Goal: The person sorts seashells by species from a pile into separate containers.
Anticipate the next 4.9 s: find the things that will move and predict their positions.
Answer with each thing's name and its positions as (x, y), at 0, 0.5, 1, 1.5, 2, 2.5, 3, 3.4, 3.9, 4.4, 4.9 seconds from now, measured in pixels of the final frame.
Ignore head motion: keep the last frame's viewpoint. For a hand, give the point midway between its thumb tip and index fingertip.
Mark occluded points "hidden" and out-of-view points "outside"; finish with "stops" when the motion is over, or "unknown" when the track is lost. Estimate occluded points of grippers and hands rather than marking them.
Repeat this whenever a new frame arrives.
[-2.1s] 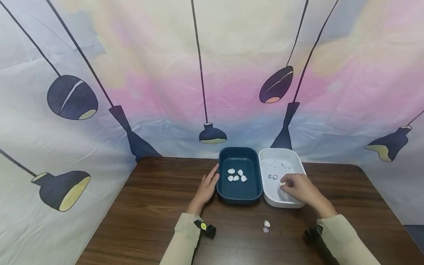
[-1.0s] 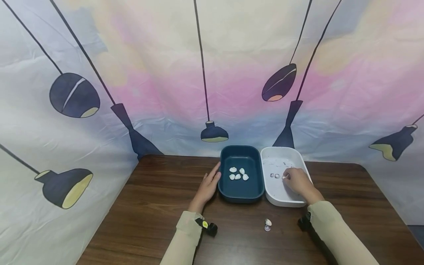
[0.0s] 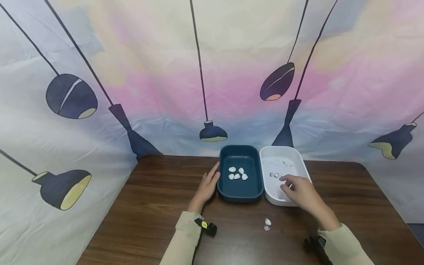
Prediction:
white seashell: (268, 222) (268, 222) (268, 222) (267, 222) (268, 222) (269, 218) (268, 215) (270, 209) (279, 196) (283, 187) (277, 181)
right hand: (276, 184) (268, 206) (262, 223) (261, 224) (261, 224) (262, 221) (263, 218) (265, 211) (273, 197) (277, 189) (271, 183)

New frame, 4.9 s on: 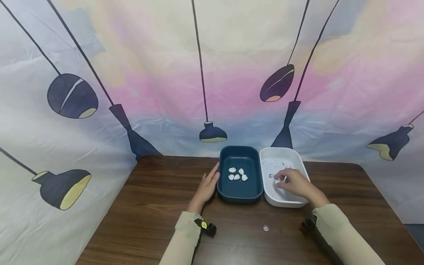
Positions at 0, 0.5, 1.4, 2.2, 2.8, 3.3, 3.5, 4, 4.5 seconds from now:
right hand: (271, 184) (267, 182) (267, 180) (259, 220) (261, 233) (261, 233) (260, 231) stops

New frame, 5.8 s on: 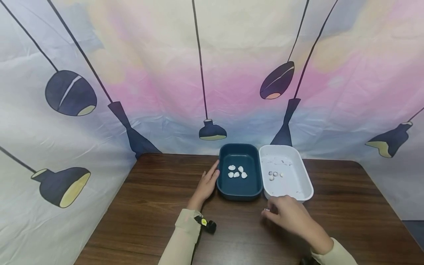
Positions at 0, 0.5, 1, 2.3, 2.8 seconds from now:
purplish seashell: (267, 211) (273, 198) (278, 189) (277, 179) (276, 178)
right hand: (262, 214) (268, 202) (271, 193) (274, 182) (273, 180)

